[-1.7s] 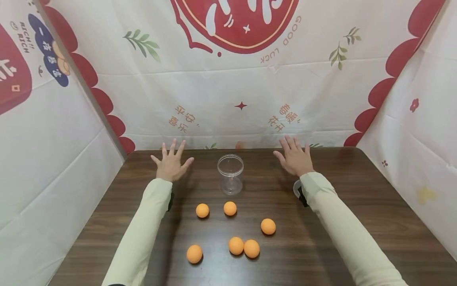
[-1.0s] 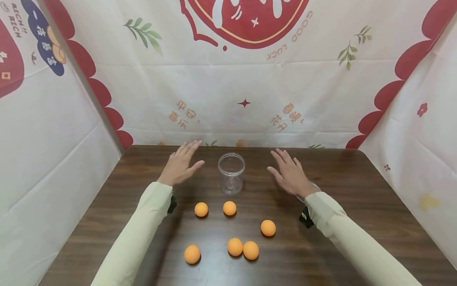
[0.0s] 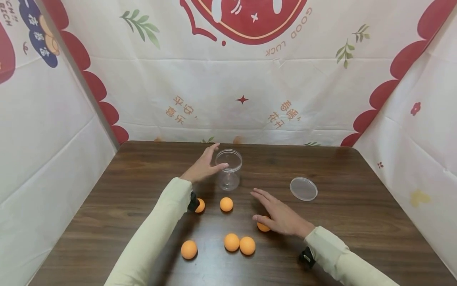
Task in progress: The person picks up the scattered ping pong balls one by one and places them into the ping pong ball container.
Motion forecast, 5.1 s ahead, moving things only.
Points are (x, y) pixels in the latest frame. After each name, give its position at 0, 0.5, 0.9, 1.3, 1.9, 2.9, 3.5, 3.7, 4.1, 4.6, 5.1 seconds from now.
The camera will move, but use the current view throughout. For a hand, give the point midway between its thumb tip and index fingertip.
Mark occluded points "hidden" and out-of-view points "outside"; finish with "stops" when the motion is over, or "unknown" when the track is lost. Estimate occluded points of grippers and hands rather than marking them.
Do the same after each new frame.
orange ping pong ball: (263, 226) (265, 223) (267, 226) (267, 223) (271, 193) (250, 157) (232, 157) (230, 158) (229, 158) (229, 159) (229, 181)
right hand: (259, 204) (263, 222) (266, 228) (267, 225) (271, 196) (250, 160) (234, 160) stops

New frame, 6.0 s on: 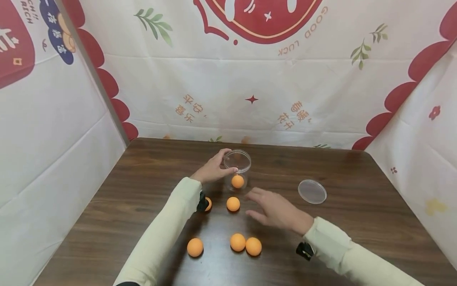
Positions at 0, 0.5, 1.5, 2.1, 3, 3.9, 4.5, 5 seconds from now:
orange ping pong ball: (253, 246) (253, 246) (253, 246) (255, 245) (265, 210) (265, 182) (255, 163) (245, 155)
right hand: (251, 207) (252, 239) (255, 250) (256, 249) (265, 213) (265, 185) (257, 166) (248, 158)

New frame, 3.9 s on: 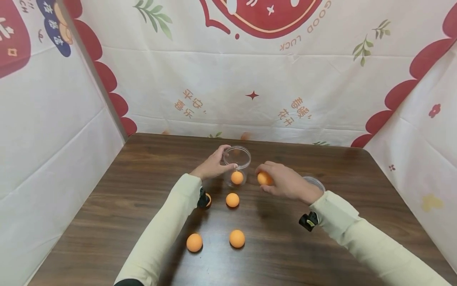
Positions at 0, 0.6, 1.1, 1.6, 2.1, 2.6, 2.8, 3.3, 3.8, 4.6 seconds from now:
orange ping pong ball: (265, 179) (256, 160) (246, 152) (238, 154) (238, 155) (237, 155) (236, 163) (234, 171) stops
right hand: (265, 182) (257, 162) (248, 155) (240, 157) (241, 158) (240, 158) (240, 158) (240, 158) (244, 154) (254, 172)

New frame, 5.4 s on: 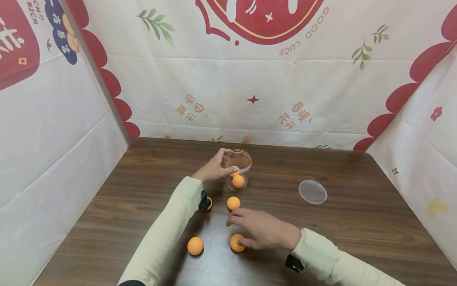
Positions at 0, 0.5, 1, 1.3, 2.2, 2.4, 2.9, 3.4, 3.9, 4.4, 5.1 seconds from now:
orange ping pong ball: (237, 243) (238, 247) (240, 251) (241, 250) (244, 214) (247, 197) (244, 164) (240, 154) (239, 158) (240, 158) (233, 175)
right hand: (239, 234) (238, 254) (242, 258) (243, 258) (247, 220) (248, 204) (243, 170) (243, 159) (241, 162) (241, 163) (246, 158)

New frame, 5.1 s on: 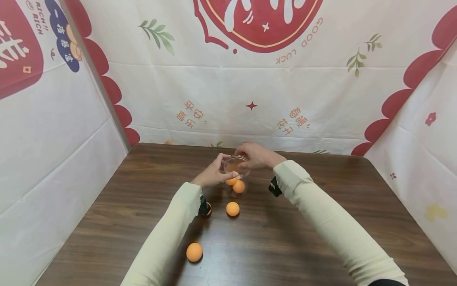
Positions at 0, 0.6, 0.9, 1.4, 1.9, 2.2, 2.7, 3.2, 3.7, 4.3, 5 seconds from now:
orange ping pong ball: (208, 210) (208, 210) (208, 210) (208, 210) (208, 210) (208, 210) (208, 210) (208, 210) hidden hidden (213, 201)
orange ping pong ball: (194, 253) (194, 253) (194, 253) (194, 253) (194, 253) (194, 253) (194, 253) (194, 253) (194, 249) (199, 256) (203, 257)
left hand: (241, 166) (241, 166) (242, 167) (241, 166) (241, 165) (240, 164) (234, 165) (234, 190) (230, 207) (218, 212) (222, 203)
right hand: (244, 163) (253, 165) (252, 167) (245, 169) (243, 164) stops

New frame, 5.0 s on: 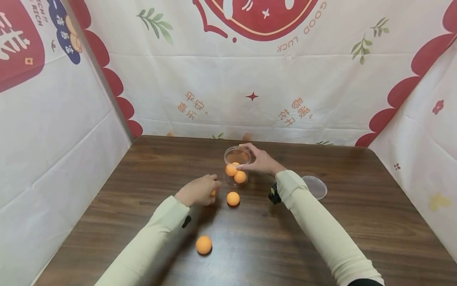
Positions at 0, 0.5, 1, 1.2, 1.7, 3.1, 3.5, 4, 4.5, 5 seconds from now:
orange ping pong ball: (213, 192) (212, 173) (220, 156) (225, 152) (239, 152) (242, 164) stops
left hand: (222, 195) (224, 175) (232, 158) (237, 155) (252, 155) (251, 156) (242, 152) (230, 159) (226, 182) (224, 219)

